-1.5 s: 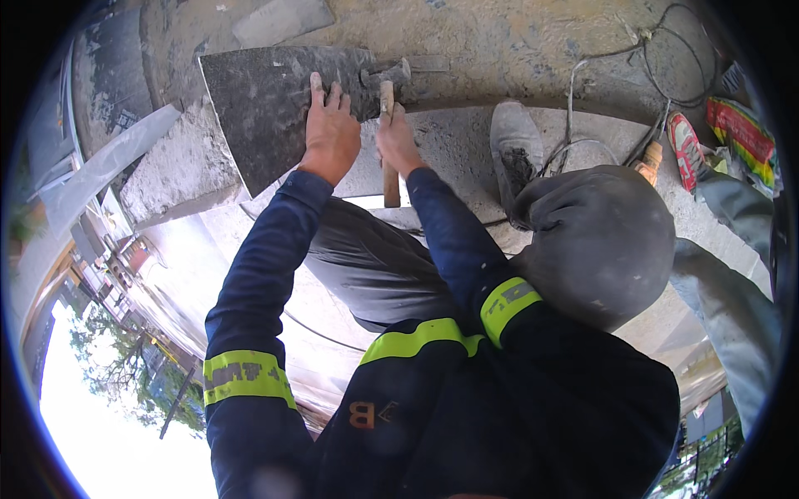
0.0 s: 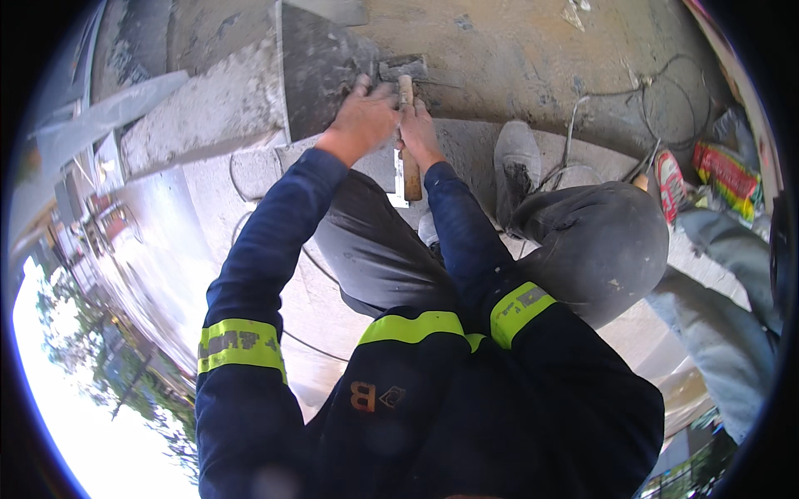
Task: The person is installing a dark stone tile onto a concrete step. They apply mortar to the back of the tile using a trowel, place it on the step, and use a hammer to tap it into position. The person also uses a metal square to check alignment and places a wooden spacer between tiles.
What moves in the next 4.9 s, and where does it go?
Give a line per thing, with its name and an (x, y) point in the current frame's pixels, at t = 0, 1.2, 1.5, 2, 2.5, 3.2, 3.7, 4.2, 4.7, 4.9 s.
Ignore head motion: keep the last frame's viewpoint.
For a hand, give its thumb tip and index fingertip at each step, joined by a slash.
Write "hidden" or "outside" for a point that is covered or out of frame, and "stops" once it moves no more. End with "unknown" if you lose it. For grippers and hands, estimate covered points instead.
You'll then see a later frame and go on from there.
dark stone tile: (325, 72) (290, 83) (294, 75) (293, 74) (292, 76) (300, 78) (303, 73) (303, 79) (312, 68) (316, 68)
wooden-handled mallet: (407, 115) (414, 118) (416, 115) (402, 127) (428, 115) (436, 110) (410, 130) (428, 110) (424, 110) (467, 91)
left hand: (383, 119)/(388, 113) (331, 114)/(224, 85) (328, 113)/(230, 80) (334, 115)/(228, 87) (330, 115)/(227, 87) (330, 115)/(230, 87) (323, 117)/(240, 79) (313, 90)/(290, 21) (303, 96)/(291, 27) (300, 97)/(292, 24)
right hand: (401, 104)/(401, 101) (411, 103)/(410, 110) (411, 98)/(412, 108) (398, 110)/(397, 120) (428, 93)/(423, 106) (434, 93)/(425, 105) (406, 111)/(403, 123) (410, 104)/(418, 103) (407, 105)/(414, 106) (450, 77)/(456, 80)

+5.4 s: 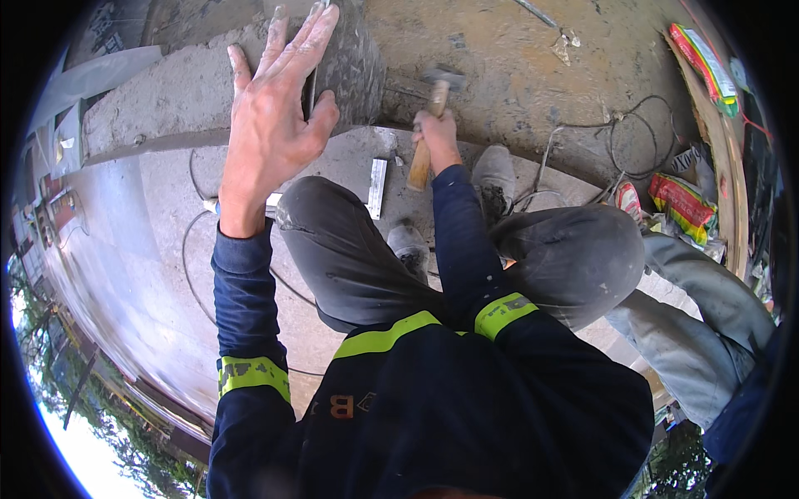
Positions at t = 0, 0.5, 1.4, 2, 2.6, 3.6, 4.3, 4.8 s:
dark stone tile: (346, 62) (346, 63) (350, 55) (344, 64) (331, 71) (325, 79) (319, 78) (328, 66)
wooden-handled mallet: (432, 120) (405, 128) (394, 128) (390, 141) (420, 133) (437, 132) stops
L-shaped metal square: (376, 195) (376, 195) (376, 195) (376, 195) (376, 195) (376, 195) (365, 203) (317, 157)
left hand: (313, 109)/(319, 17) (321, 95)/(345, 10) (319, 99)/(335, 15) (320, 101)/(340, 15) (328, 106)/(325, 12) (329, 91)/(335, 46) (323, 82)/(328, 55) (328, 80)/(331, 53)
right hand: (416, 112)/(425, 108) (394, 127)/(405, 123) (386, 131)/(400, 126) (379, 147)/(392, 142) (406, 127)/(415, 124) (377, 186)/(401, 184) (386, 152)/(393, 143) (375, 88)/(379, 85)

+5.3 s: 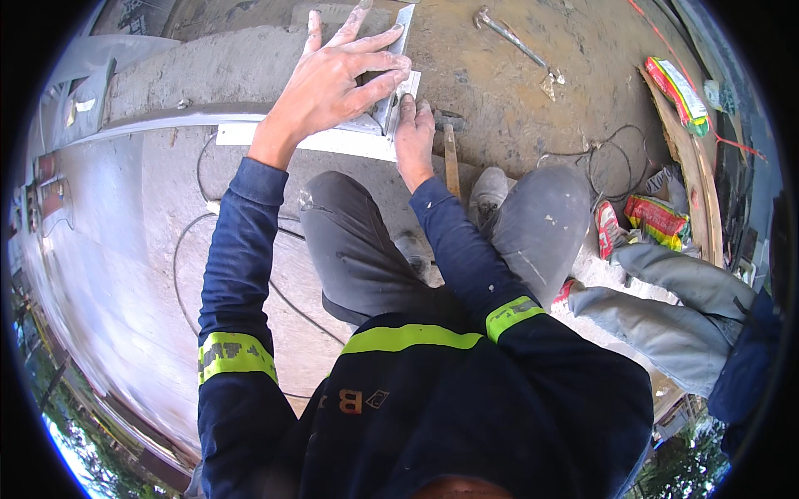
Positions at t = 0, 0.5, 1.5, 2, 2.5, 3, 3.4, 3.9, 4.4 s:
dark stone tile: (396, 62) (401, 49) (395, 64) (398, 58) (399, 53) (392, 67) (394, 71) (394, 51) (401, 46)
wooden-handled mallet: (451, 150) (451, 150) (451, 150) (451, 150) (451, 150) (451, 150) (451, 150) (451, 153) (482, 57)
L-shaped metal square: (356, 145) (357, 146) (357, 145) (366, 147) (286, 131) (365, 192) (336, 209) stops
left hand: (391, 81)/(404, 57) (399, 93)/(406, 65) (399, 86)/(415, 29) (401, 86)/(398, 27) (401, 99)/(401, 33) (393, 101)/(392, 27) (386, 92)/(401, 40) (391, 93)/(389, 40) (406, 100)/(395, 47)
right hand: (408, 97)/(401, 102) (410, 98)/(404, 100) (409, 99)/(401, 103) (414, 99)/(403, 101) (414, 99)/(403, 98) (404, 163)/(401, 167) (400, 170)/(407, 177) (442, 155)/(457, 156) (476, 70)/(482, 76)

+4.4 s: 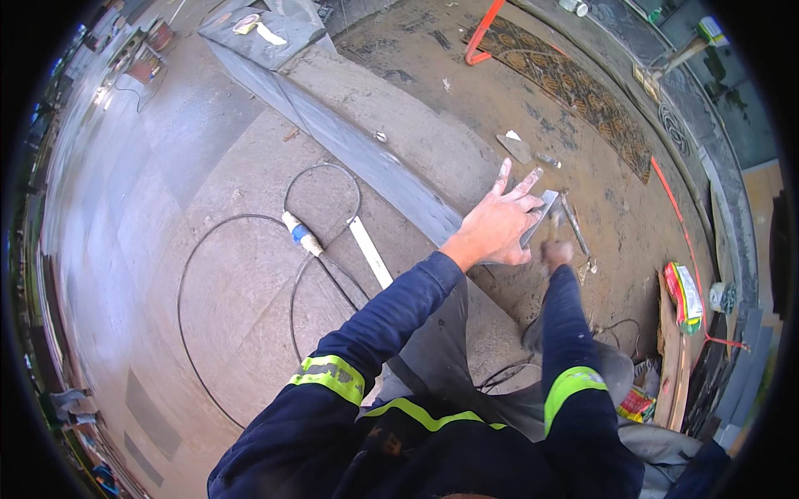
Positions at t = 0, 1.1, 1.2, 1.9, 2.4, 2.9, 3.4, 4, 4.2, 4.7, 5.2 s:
dark stone tile: (539, 217) (531, 233) (531, 233) (525, 232) (525, 230) (518, 237) (519, 233) (521, 226) (526, 227) (515, 225) (514, 228)
wooden-handled mallet: (554, 235) (430, 124) stops
pointed masonry trowel: (524, 151) (524, 151) (524, 151) (524, 151) (524, 151) (524, 151) (524, 151) (526, 152) (536, 148) (549, 168) (567, 185)
left hand: (523, 252)/(534, 214) (527, 266)/(485, 271) (525, 262)/(489, 277) (496, 254)/(490, 257) (496, 254)/(491, 253) (487, 266)/(480, 268) (503, 243)/(478, 257) (499, 238)/(483, 238) (503, 233)/(482, 235) (490, 239)/(472, 237) (485, 238)/(467, 242)
right hand: (544, 242)/(546, 248) (522, 172)/(522, 181) (528, 183)/(525, 195) (527, 203)/(521, 207) (528, 200)/(523, 203) (530, 206)/(523, 215) (575, 197)/(574, 198) (534, 164)/(536, 159) (540, 165)/(541, 164) (550, 167)/(538, 156) (567, 204)/(554, 189)

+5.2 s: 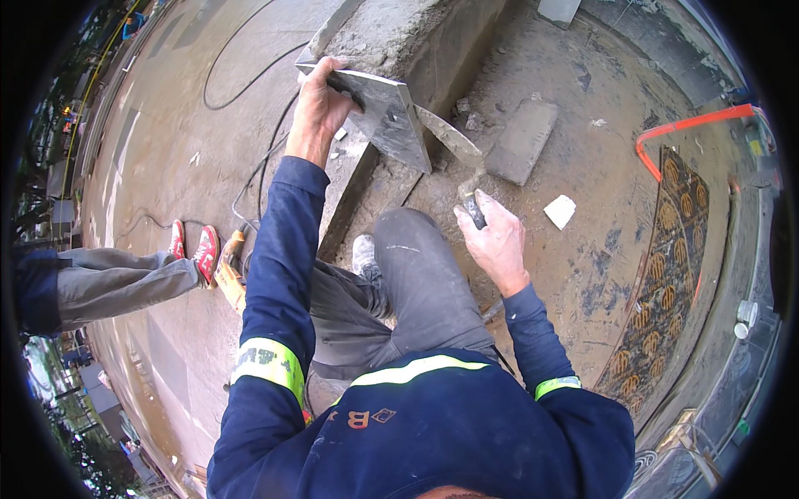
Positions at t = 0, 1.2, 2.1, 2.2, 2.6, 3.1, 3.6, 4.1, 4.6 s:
dark stone tile: (381, 115) (340, 157) (320, 197) (319, 200) (315, 192) (316, 184) stops
pointed masonry trowel: (459, 152) (457, 174) (427, 178) (417, 172) (422, 171) (420, 160) (413, 161) (416, 151) (417, 147)
left hand: (339, 62)/(338, 57) (290, 135)/(280, 116) (268, 181)/(272, 180) (269, 183)/(272, 183) (283, 170)/(281, 168) (292, 154)/(292, 152) (290, 157)/(288, 154) (292, 154)/(291, 151) (294, 151)/(291, 148)
right hand: (461, 213)/(479, 194) (462, 249)/(473, 229) (437, 210)/(451, 214) (431, 207)/(445, 211) (427, 198)/(438, 205) (418, 184)/(427, 190) (422, 193)/(428, 194) (418, 186)/(426, 189) (416, 183)/(428, 187)

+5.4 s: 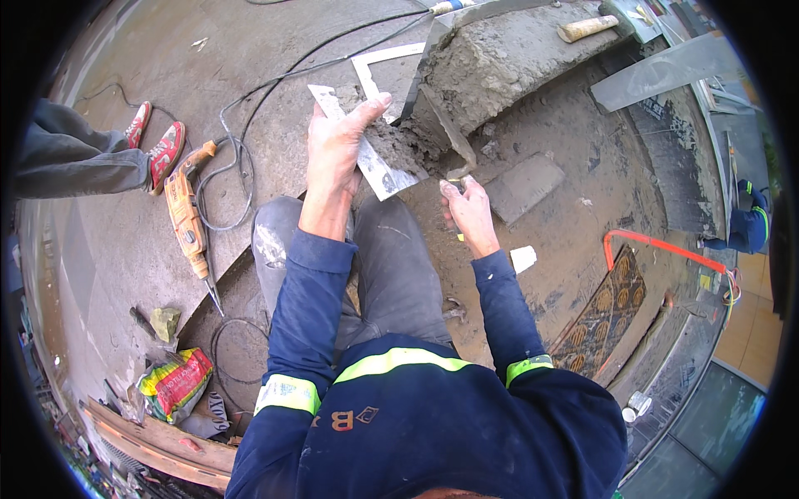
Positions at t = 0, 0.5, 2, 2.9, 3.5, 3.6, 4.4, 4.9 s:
dark stone tile: (378, 147) (381, 145) (343, 164) (333, 161) (337, 153) (339, 154) (394, 131) (455, 120)
pointed masonry trowel: (456, 137) (470, 134) (419, 152) (395, 144) (407, 148) (415, 152) (523, 205) (518, 237)
left hand: (383, 104)/(360, 89) (382, 99)/(367, 88) (255, 127)/(280, 118) (268, 113)/(290, 105) (267, 110)/(297, 97) (266, 110)/(297, 96) (354, 67)/(377, 66) (453, 50)/(437, 44)
right hand: (442, 184)/(448, 190) (451, 182)/(455, 188) (418, 183)/(428, 208) (401, 192)/(425, 211) (433, 214)/(443, 211) (442, 219)/(450, 215) (522, 275)/(513, 270) (503, 275)/(497, 272)

